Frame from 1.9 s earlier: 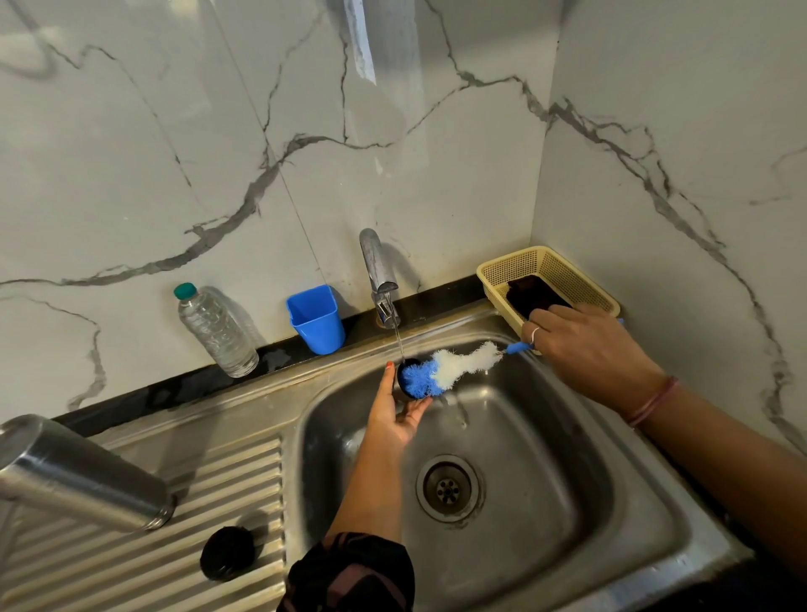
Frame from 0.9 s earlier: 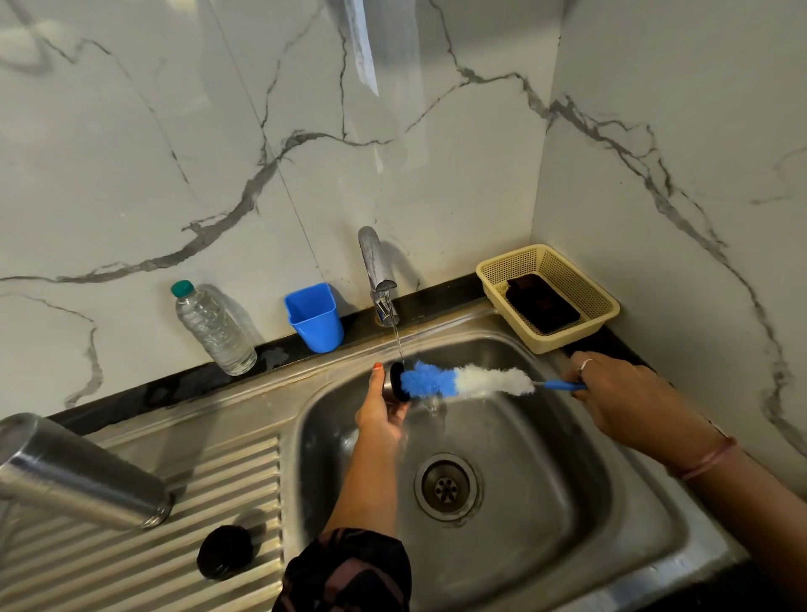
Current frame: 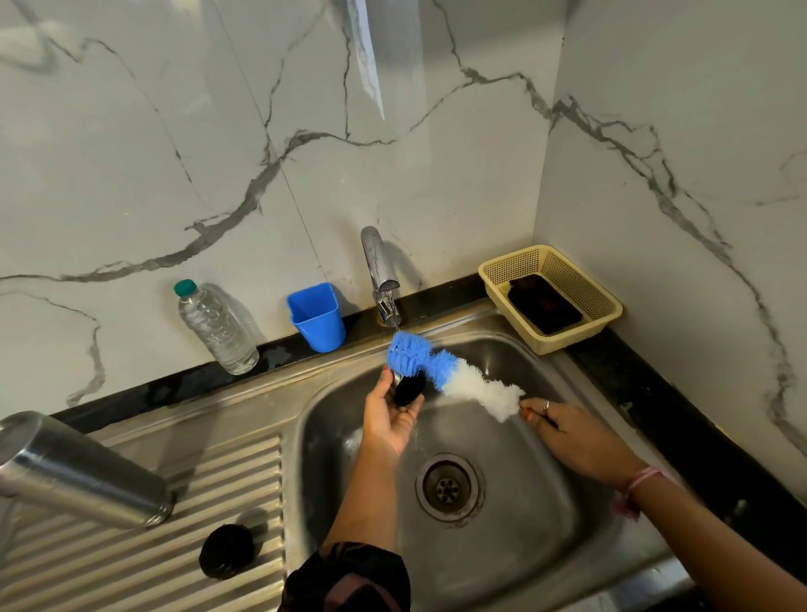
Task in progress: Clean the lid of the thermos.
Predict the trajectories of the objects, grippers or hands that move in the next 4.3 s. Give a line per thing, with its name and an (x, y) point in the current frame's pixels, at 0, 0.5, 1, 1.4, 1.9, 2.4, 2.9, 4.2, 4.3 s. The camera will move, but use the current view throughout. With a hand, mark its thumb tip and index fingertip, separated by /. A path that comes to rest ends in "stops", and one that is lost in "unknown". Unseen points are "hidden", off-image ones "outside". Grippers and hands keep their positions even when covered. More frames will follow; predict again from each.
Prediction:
left hand: (396, 373)/(402, 374) (396, 374)/(400, 373) (395, 374)/(402, 372) (389, 371)/(401, 371) (394, 366)/(406, 365) (392, 360)/(401, 364) stops
right hand: (525, 409)/(513, 396) (521, 409)/(509, 388) (523, 410)/(510, 386) (525, 418)/(513, 390) (511, 417)/(494, 382) (515, 428)/(501, 387) (526, 427)/(514, 379) stops

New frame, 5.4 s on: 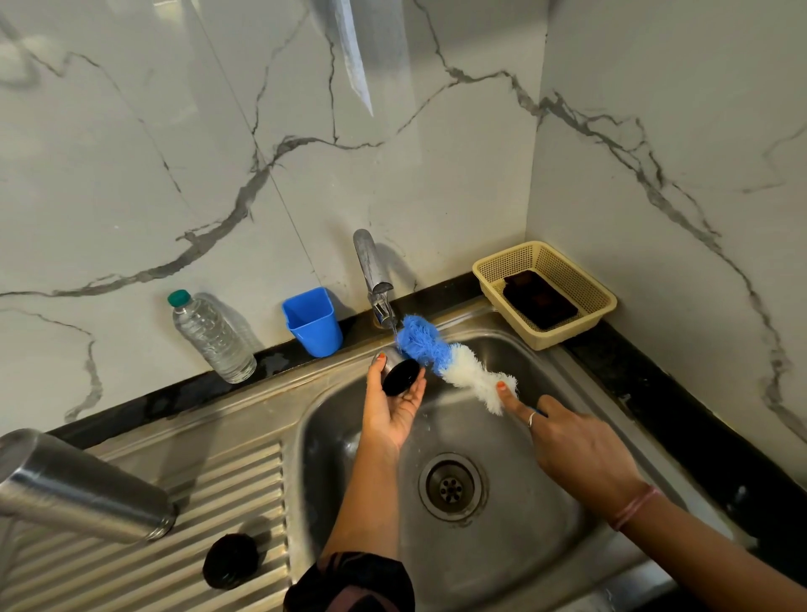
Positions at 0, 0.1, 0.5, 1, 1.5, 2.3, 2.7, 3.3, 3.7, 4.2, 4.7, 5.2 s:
steel thermos lid with black interior: (398, 374) (397, 377) (398, 374) (400, 367) (400, 378) (399, 388) (399, 389) (395, 382) (400, 378) (404, 375) (410, 386) (406, 378)
blue and white bottle brush: (473, 374) (470, 377) (473, 377) (470, 390) (474, 386) (464, 384) (462, 378) (458, 378) (452, 369) (461, 367) (460, 365) (469, 368)
left hand: (391, 358)/(402, 364) (390, 360)/(399, 364) (387, 359)/(400, 365) (390, 352)/(404, 362) (397, 358)/(402, 366) (391, 378)/(399, 377) (388, 377)/(399, 378) (385, 371)/(391, 376) (393, 366)/(396, 370) (397, 365)/(399, 369) (404, 368)/(408, 375) (401, 367)/(404, 369)
right hand: (531, 418)/(507, 373) (529, 422)/(504, 378) (528, 418)/(504, 374) (524, 420)/(495, 376) (531, 422)/(504, 375) (507, 409)/(493, 393) (508, 395)/(495, 386) (514, 398)/(509, 409) (507, 390)/(487, 380) (511, 390)/(501, 385) (513, 378)/(489, 336) (516, 384)/(502, 350)

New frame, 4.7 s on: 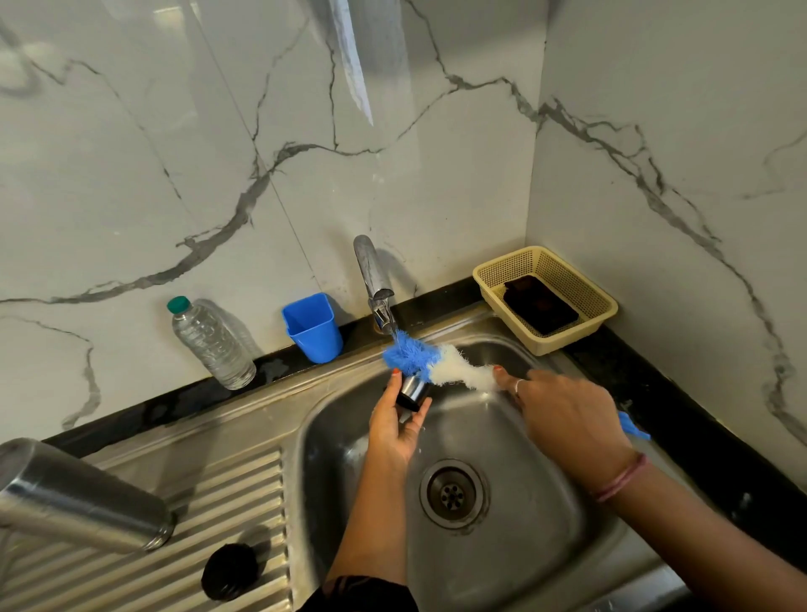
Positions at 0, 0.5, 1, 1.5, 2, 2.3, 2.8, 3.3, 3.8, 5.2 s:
steel thermos lid with black interior: (411, 392) (407, 384) (408, 385) (401, 389) (396, 384) (397, 387) (396, 387) (401, 391) (408, 388) (402, 384)
blue and white bottle brush: (462, 371) (470, 374) (476, 378) (470, 388) (467, 394) (467, 395) (463, 388) stops
right hand: (515, 385)/(490, 342) (518, 390)/(503, 356) (523, 399)/(508, 373) (521, 412)/(505, 376) (513, 425)/(499, 391) (514, 424)/(499, 390) (512, 414)/(495, 378) (512, 415)/(495, 378) (515, 404)/(498, 365) (509, 421)/(495, 384)

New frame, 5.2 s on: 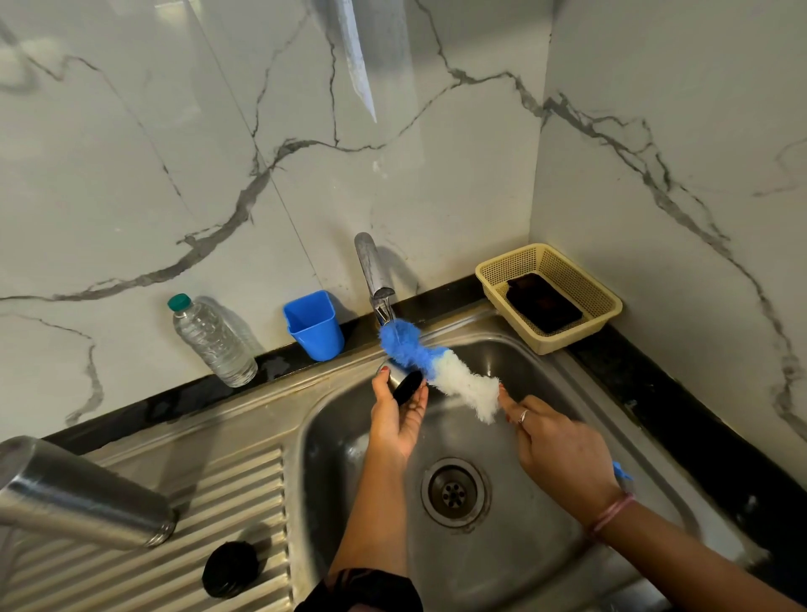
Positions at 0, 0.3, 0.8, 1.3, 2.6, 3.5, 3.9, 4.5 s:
blue and white bottle brush: (463, 382) (465, 376) (467, 378) (473, 382) (467, 383) (467, 366) (467, 371) (466, 361)
right hand: (511, 421)/(496, 384) (516, 407)/(498, 370) (518, 407)/(502, 374) (521, 410)/(505, 379) (516, 412)/(499, 378) (519, 363)/(507, 353) (543, 368)/(530, 364) (530, 349)/(520, 345)

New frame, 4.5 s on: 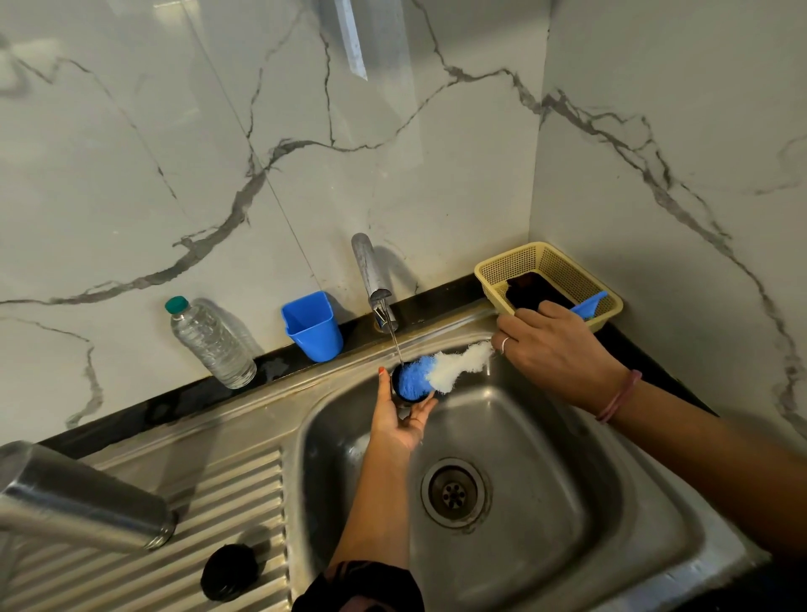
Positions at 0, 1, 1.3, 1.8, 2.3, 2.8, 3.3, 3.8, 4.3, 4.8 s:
steel thermos lid with black interior: (410, 384) (408, 387) (412, 387) (414, 390) (408, 385) (404, 374) (403, 366) (401, 353) (404, 357) (402, 409)
blue and white bottle brush: (464, 362) (468, 366) (470, 369) (496, 359) (531, 383) (519, 380) (517, 374) (513, 371) (507, 373) (496, 398)
left hand: (394, 367)/(414, 380) (394, 370)/(412, 384) (398, 371)/(413, 386) (404, 372)/(417, 385) (428, 393)/(395, 379) (425, 392)/(392, 361) (419, 393)/(380, 333) (416, 378)/(382, 324) (419, 379)/(379, 315) (419, 427)/(360, 388)
right hand: (528, 350)/(519, 346) (527, 338)/(524, 344) (508, 351)/(532, 357) (563, 347)/(563, 350) (578, 382)/(583, 382) (559, 378)/(568, 376) (557, 373)/(565, 376) (552, 371)/(560, 371) (548, 372)/(557, 375) (555, 413)/(539, 400)

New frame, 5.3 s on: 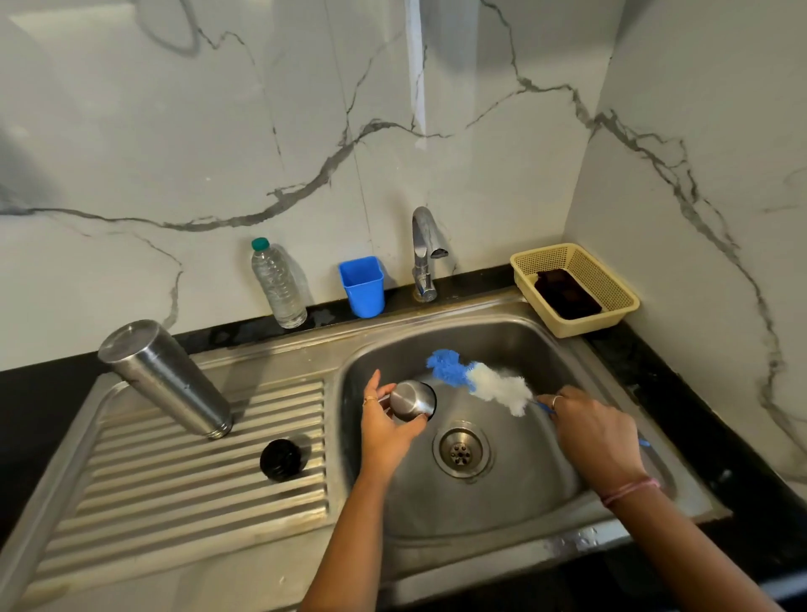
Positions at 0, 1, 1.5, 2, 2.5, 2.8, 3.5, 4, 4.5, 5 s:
steel thermos lid with black interior: (412, 400) (348, 387) (290, 385) (290, 393) stops
blue and white bottle brush: (498, 387) (438, 378) (422, 387) (422, 388) (424, 389) (435, 393) (437, 411) (423, 404) (416, 370) (434, 361)
left hand: (426, 424)/(378, 374) (363, 411)/(326, 357) (302, 402)/(276, 366) (304, 411)/(275, 376) (314, 384)/(288, 352) (353, 398)/(339, 370) (388, 445)/(383, 424) (415, 398)/(417, 393) (398, 362)/(393, 352) (415, 366)/(413, 356)
right hand: (556, 410)/(537, 400) (495, 417)/(482, 401) (465, 436)/(466, 426) (463, 439)/(464, 431) (469, 438)/(470, 432) (480, 441)/(483, 434) (478, 467)/(479, 457) (471, 460)/(466, 445) (527, 423)/(528, 412) (523, 380)/(511, 374)

